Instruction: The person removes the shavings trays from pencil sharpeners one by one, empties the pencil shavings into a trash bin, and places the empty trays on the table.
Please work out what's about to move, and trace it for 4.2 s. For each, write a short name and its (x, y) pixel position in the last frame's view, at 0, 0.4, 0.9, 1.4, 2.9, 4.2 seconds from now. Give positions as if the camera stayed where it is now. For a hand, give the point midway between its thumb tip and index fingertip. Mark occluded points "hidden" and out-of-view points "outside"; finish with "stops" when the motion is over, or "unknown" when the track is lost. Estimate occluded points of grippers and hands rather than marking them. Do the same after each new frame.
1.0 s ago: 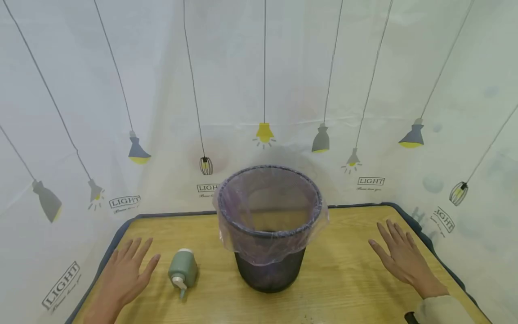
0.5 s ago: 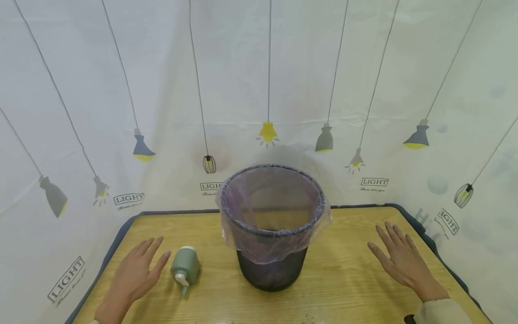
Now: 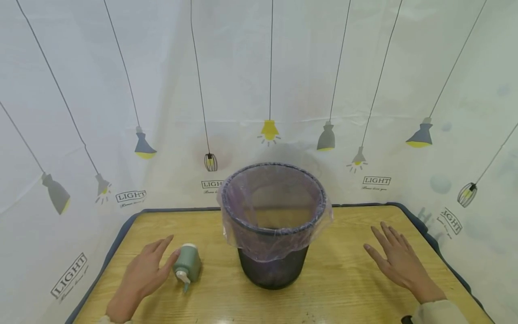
left hand: (181, 238) (186, 239) (191, 240) (198, 240) (199, 245) (200, 249)
right hand: (363, 231) (359, 235) (356, 239) (352, 244) (351, 252) (345, 255)

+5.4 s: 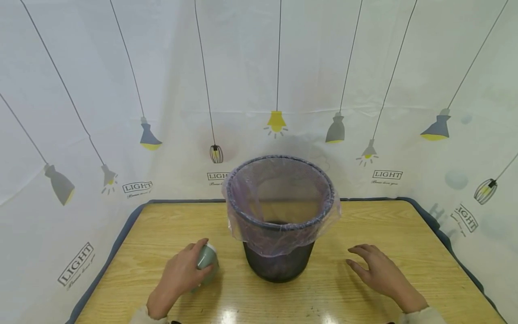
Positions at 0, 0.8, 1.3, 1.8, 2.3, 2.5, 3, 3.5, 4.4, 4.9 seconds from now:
green pencil sharpener: (206, 262) (215, 264) (221, 266) (227, 269) (233, 272) (237, 273) (242, 276) (249, 278) (260, 287) (266, 292)
left hand: (214, 249) (224, 250) (230, 252) (236, 256) (243, 260) (245, 261) (251, 264) (258, 266) (270, 278) (276, 282)
right hand: (343, 252) (335, 252) (331, 252) (326, 255) (320, 257) (318, 259) (313, 262) (308, 265) (295, 275) (284, 283)

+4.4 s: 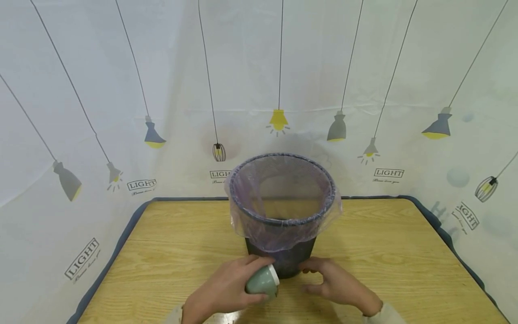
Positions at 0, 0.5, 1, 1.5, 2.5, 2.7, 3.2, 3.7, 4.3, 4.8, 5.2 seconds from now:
green pencil sharpener: (262, 283) (268, 287) (273, 289) (275, 289) (276, 293) (276, 293) (276, 293) stops
left hand: (272, 273) (278, 277) (283, 279) stops
right hand: (297, 272) (286, 279) (281, 283) stops

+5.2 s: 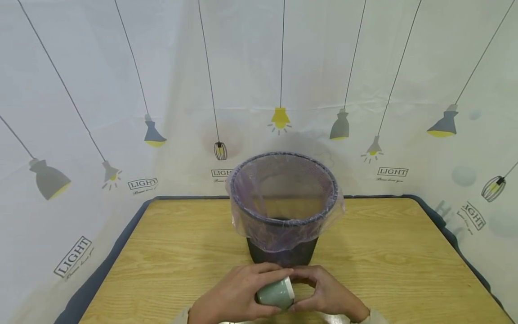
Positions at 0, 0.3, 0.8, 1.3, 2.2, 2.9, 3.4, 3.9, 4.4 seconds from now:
green pencil sharpener: (274, 293) (273, 294) (273, 296) (273, 296) (273, 298) (265, 297) (262, 296) (260, 293) (253, 291)
left hand: (286, 283) (287, 283) (285, 284) (286, 285) (284, 286) (277, 286) (275, 284) (272, 283) (266, 280)
right hand: (284, 283) (283, 282) (282, 285) (283, 285) (283, 287) (287, 284) (289, 282) (292, 281) (293, 275)

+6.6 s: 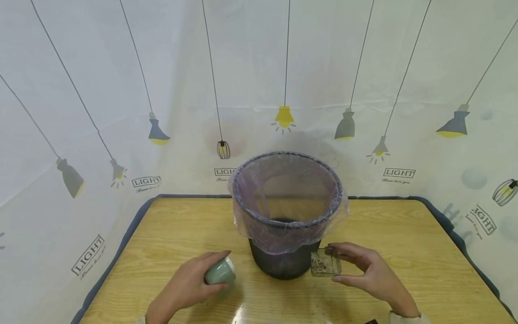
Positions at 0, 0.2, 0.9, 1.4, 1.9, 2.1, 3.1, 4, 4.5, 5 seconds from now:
green pencil sharpener: (219, 274) (217, 274) (213, 272) (213, 272) (213, 272) (213, 271) (212, 270) (212, 270) (211, 271) (210, 281)
clear plastic shavings tray: (325, 263) (327, 262) (332, 259) (333, 258) (334, 257) (334, 257) (343, 255) (356, 251) (361, 247) (368, 241)
left hand: (231, 263) (229, 261) (224, 260) (224, 261) (224, 261) (224, 262) (223, 262) (224, 262) (224, 259) (226, 241)
right hand: (328, 255) (330, 254) (335, 252) (336, 251) (337, 251) (338, 251) (346, 249) (360, 246) (366, 242) (373, 236)

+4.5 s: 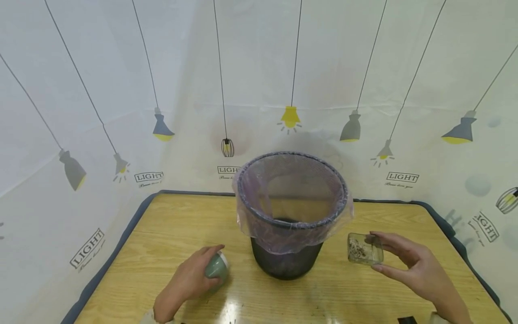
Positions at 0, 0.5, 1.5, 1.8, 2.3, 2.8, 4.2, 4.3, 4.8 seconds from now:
green pencil sharpener: (215, 269) (217, 280) (217, 280) (217, 280) (217, 280) (217, 280) hidden hidden hidden
clear plastic shavings tray: (365, 249) (372, 244) (379, 233) (379, 230) (375, 223) (366, 218) (325, 196) (322, 195) (314, 192)
left hand: (225, 258) (228, 240) (254, 216) (264, 215) (265, 219) stops
right hand: (369, 245) (377, 239) (383, 230) (383, 226) (379, 221) (371, 216) (330, 195) (328, 195) (320, 192)

